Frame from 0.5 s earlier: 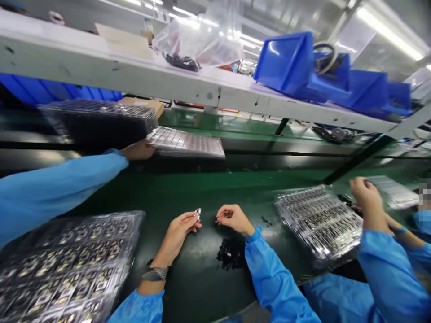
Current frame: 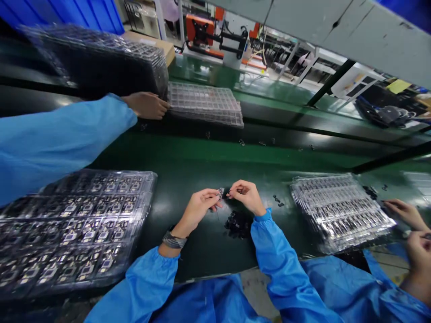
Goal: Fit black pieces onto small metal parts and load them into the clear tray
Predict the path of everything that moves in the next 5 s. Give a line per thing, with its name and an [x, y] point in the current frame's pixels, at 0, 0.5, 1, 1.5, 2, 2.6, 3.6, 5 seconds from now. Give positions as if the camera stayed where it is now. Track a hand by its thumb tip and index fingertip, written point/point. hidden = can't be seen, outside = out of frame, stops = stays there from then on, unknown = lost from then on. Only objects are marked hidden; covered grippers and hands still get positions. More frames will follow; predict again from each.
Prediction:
left hand: [222, 197]/[220, 194] [224, 199]/[222, 196] [225, 200]/[223, 197] [223, 197]/[220, 196] [223, 198]/[219, 196] [225, 200]/[221, 197] [43, 204]/[32, 210] unknown
right hand: [229, 192]/[232, 192] [225, 194]/[229, 193] [225, 193]/[229, 191] [225, 189]/[226, 193] [221, 194]/[223, 195] [230, 186]/[225, 191] [227, 192]/[227, 193] [223, 223]/[223, 220]

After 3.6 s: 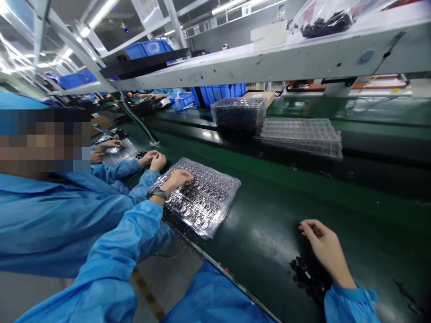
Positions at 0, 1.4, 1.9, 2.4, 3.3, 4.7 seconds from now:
small metal part: hidden hidden hidden [278, 129] [293, 212] [300, 223]
right hand: [302, 223]/[301, 226] [289, 258]/[289, 254] unknown

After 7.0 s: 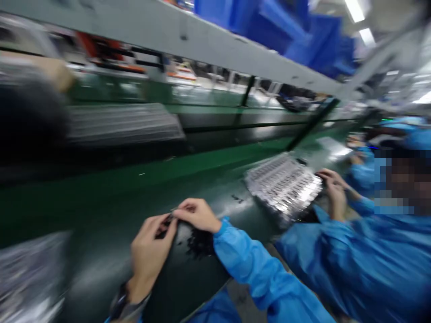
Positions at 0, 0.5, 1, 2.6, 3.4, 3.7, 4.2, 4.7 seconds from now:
small metal part: [171, 215] hidden outside hidden hidden hidden hidden hidden
small metal part: hidden hidden hidden hidden [133, 197] [160, 214] [163, 222] [171, 224]
small black piece: hidden hidden hidden hidden [179, 231] [174, 229] [173, 228] [173, 223]
right hand: [172, 214]/[179, 214] [178, 217]/[184, 218] [179, 216]/[184, 216] [181, 254]/[176, 254] [182, 234]/[177, 234] [179, 231]/[175, 227] [174, 228]/[175, 225] [173, 228]/[174, 221]

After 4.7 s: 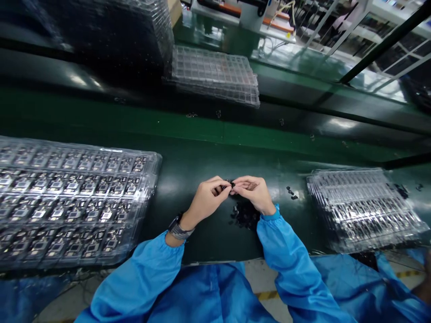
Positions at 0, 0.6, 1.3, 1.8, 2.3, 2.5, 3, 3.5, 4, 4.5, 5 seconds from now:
left hand: [230, 188]/[232, 189] [230, 189]/[232, 192] [230, 198]/[231, 202] [228, 192]/[229, 178] [230, 192]/[231, 182] [229, 192]/[231, 183] [229, 194]/[232, 185] [231, 193]/[234, 184] stops
right hand: [233, 190]/[233, 184] [234, 190]/[231, 184] [240, 189]/[239, 184] [236, 189]/[240, 186] [232, 189]/[235, 187] [233, 189]/[235, 187] [232, 188]/[233, 187] [233, 189]/[234, 184] [233, 194]/[234, 194] stops

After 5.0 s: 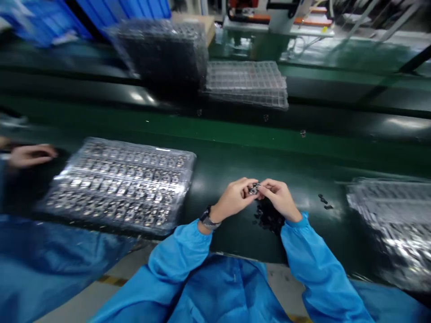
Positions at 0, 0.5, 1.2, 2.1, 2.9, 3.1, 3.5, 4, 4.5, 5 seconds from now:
small metal part: hidden hidden hidden hidden [252, 167] [256, 174] [255, 177] [261, 181] [260, 183] [260, 185]
small black piece: hidden hidden [257, 197] [270, 180] [268, 180] [268, 179] [268, 179] [265, 180] [262, 182] [262, 183]
left hand: [256, 194]/[258, 183] [177, 184]/[173, 172] [176, 146]/[171, 141] [192, 104]/[184, 108] [253, 174]/[246, 168] [256, 181]/[250, 175] [256, 182]/[250, 178] [260, 184]/[256, 182] [258, 185]/[259, 184] [257, 187]/[258, 185]
right hand: [256, 186]/[257, 192] [259, 191]/[260, 194] [259, 208]/[259, 210] [273, 183]/[269, 181] [272, 182]/[269, 180] [272, 180]/[269, 179] [270, 181]/[268, 180] [268, 180]/[266, 180] [264, 183]/[262, 183] [263, 188]/[262, 186]

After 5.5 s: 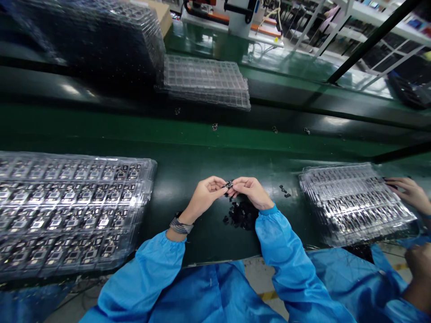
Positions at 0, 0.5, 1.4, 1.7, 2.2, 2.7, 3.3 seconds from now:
small metal part: [229, 184] [229, 185] [229, 184] [229, 184] [229, 184] [228, 185] [141, 200]
left hand: [229, 189]/[225, 185] [229, 190]/[225, 186] [229, 189]/[225, 186] [230, 189]/[226, 186] [231, 190]/[226, 187] [233, 192]/[227, 185] [142, 207]/[141, 199]

